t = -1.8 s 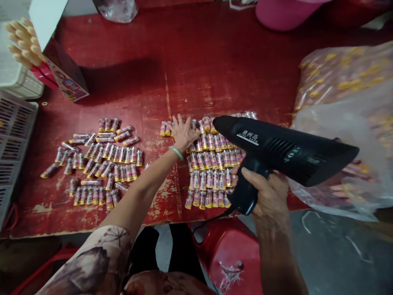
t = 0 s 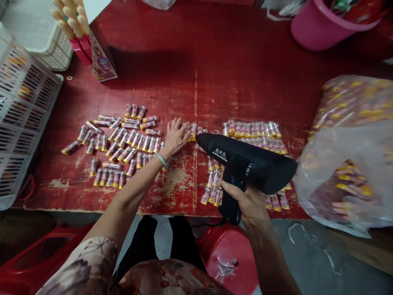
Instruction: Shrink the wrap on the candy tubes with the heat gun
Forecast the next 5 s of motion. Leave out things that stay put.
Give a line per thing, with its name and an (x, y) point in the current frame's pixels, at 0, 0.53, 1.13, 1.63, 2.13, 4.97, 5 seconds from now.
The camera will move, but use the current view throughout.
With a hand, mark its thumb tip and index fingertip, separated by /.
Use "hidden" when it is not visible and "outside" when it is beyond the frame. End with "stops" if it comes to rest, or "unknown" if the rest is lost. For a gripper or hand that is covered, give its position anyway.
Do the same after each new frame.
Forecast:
black heat gun: (243, 166) (236, 156) (244, 150) (259, 169) (246, 153) (224, 175) (227, 176)
row of pink and yellow candy tubes: (186, 132) (183, 132) (184, 132) (184, 129) (178, 129) stops
left hand: (188, 131)/(187, 123) (182, 131)/(183, 123) (180, 134)/(182, 125) (191, 133)/(193, 124) (190, 137)/(192, 128) (180, 163)/(184, 153) (179, 163)/(184, 154)
right hand: (222, 181)/(224, 182) (215, 171)/(220, 168) (221, 164)/(224, 164) (233, 183)/(232, 180) (222, 166)/(225, 163) (210, 193)/(214, 194) (210, 193)/(214, 194)

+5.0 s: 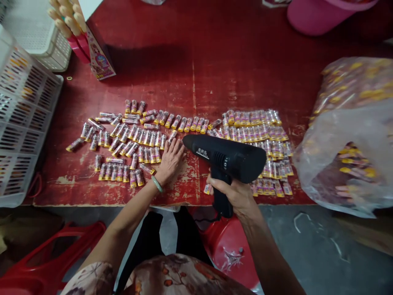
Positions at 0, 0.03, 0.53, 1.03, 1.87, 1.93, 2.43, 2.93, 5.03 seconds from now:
black heat gun: (224, 160) (228, 161) (282, 175) (252, 147) (279, 176) (289, 186) (285, 195) (292, 174) (221, 159)
row of pink and yellow candy tubes: (178, 123) (178, 123) (182, 121) (168, 120) (165, 121) (165, 122) (150, 115) (136, 112) (136, 112)
left hand: (181, 154)/(184, 145) (180, 154)/(185, 146) (192, 139)/(195, 130) (194, 133)/(196, 125) (192, 140)/(195, 130) (201, 138)/(204, 128) (179, 130)/(184, 121) (179, 131)/(177, 119) (170, 163)/(166, 147)
right hand: (211, 177)/(216, 180) (211, 177)/(216, 180) (255, 187)/(253, 193) (231, 163)/(231, 165) (250, 188)/(252, 188) (256, 195)/(258, 197) (256, 204)/(255, 203) (263, 187)/(261, 191) (206, 179)/(213, 173)

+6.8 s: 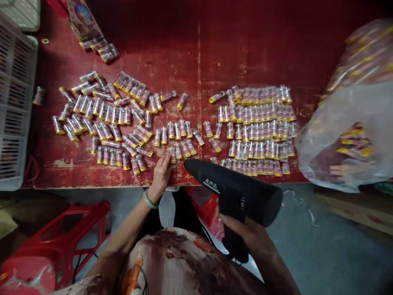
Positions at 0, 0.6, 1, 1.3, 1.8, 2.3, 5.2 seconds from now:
black heat gun: (233, 195) (252, 189) (264, 186) (275, 182) (279, 186) (253, 162) hidden
left hand: (172, 165)/(171, 154) (146, 182)/(147, 175) (168, 167)/(169, 160) (169, 160)/(176, 155) (200, 170)/(208, 166) (185, 170)/(192, 163) (182, 170)/(189, 163)

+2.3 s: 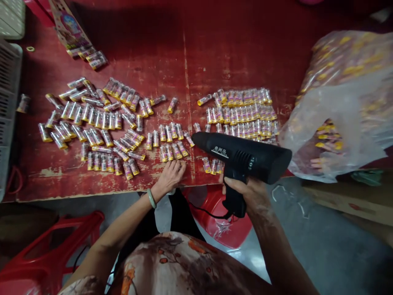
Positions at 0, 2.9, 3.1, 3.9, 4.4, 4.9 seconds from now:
black heat gun: (239, 160) hidden (229, 199) (208, 186) (244, 207) (201, 192)
left hand: (179, 172)/(185, 164) (175, 172)/(181, 165) (166, 170)/(171, 165) (153, 178)/(154, 170) (166, 174)/(169, 165) (155, 176)/(155, 170)

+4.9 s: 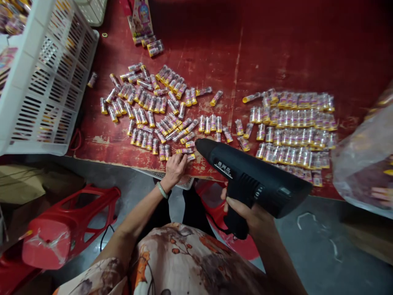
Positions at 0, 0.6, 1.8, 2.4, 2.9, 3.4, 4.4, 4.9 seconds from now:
black heat gun: (247, 179) (230, 198) (230, 148) (281, 168) (369, 217) (355, 189) (387, 169) outside
left hand: (186, 161)/(186, 156) (164, 170)/(167, 164) (185, 166)/(180, 155) (176, 150)/(170, 138) (256, 141)/(260, 127) (225, 137)/(228, 124) (276, 119)/(278, 107) (249, 123)/(255, 112)
right hand: (227, 198)/(225, 200) (214, 212)/(215, 213) (208, 168)/(213, 169) (258, 181)/(254, 185) (332, 219)/(321, 218) (315, 192)/(301, 193) (360, 177)/(339, 184) (347, 169)/(334, 172)

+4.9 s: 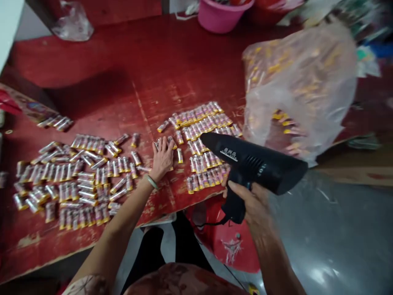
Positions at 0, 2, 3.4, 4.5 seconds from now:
black heat gun: (249, 164) (227, 193) hidden (254, 179)
left hand: (171, 152)/(172, 141) (161, 175)/(161, 164) (164, 164)/(165, 155) (182, 128)/(182, 119)
right hand: (222, 178)/(224, 179) (208, 215)/(213, 209) unknown

